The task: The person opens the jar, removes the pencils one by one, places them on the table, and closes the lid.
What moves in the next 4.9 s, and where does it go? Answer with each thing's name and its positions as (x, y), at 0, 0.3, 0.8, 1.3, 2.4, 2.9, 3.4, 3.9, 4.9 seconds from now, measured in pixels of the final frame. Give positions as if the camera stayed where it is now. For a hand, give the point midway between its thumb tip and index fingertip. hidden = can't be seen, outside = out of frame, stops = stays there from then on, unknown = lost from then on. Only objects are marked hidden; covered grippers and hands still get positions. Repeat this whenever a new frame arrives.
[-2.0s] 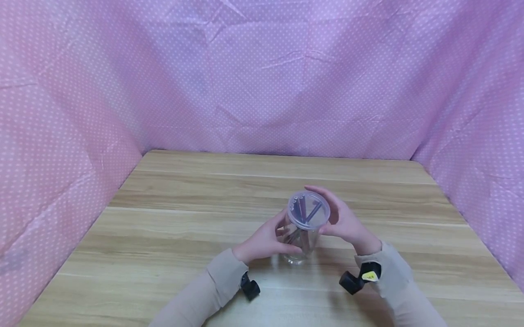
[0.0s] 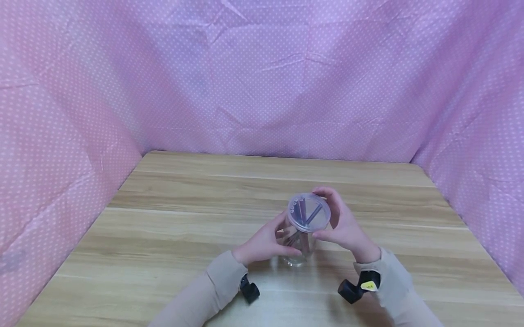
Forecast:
clear round plastic lid: (309, 211) (310, 209) (322, 200) (344, 200) (343, 228) (339, 235) (336, 241) (334, 247) (323, 244)
right hand: (312, 212) (313, 209) (325, 203) (349, 207) (346, 234) (341, 240) (337, 249) (331, 251) (323, 246)

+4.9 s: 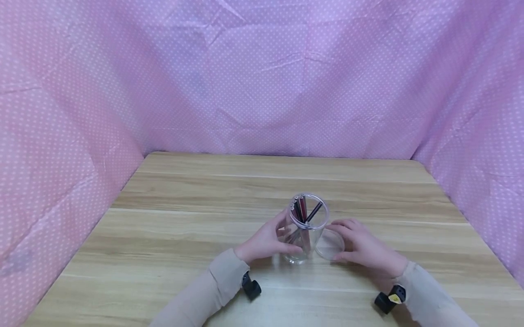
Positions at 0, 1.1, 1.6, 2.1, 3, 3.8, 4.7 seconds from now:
dark striped pencil: (308, 220) (308, 220) (308, 220) (308, 220) (305, 224) (303, 229) (315, 210)
right hand: (329, 245) (333, 211) (331, 214) (329, 215) (316, 211) (308, 217) (332, 178)

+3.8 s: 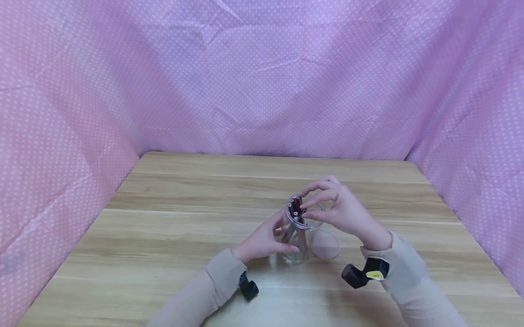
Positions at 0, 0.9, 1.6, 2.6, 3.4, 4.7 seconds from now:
dark striped pencil: (298, 227) (309, 208) (308, 189) (305, 188) (337, 183) (348, 233)
right hand: (302, 214) (325, 176) (314, 143) (301, 140) (339, 138) (344, 201)

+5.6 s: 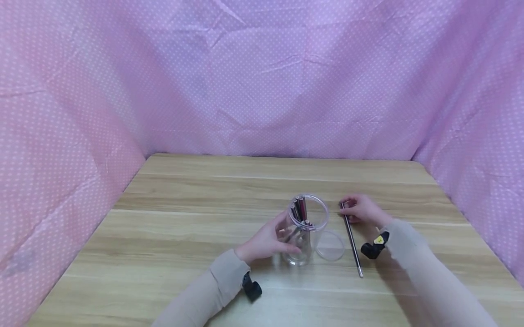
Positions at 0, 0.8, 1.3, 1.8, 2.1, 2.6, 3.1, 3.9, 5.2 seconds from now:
right hand: (339, 210) (337, 212) (337, 211) (341, 199) (339, 196) (331, 193) (321, 208) (310, 233) (303, 215)

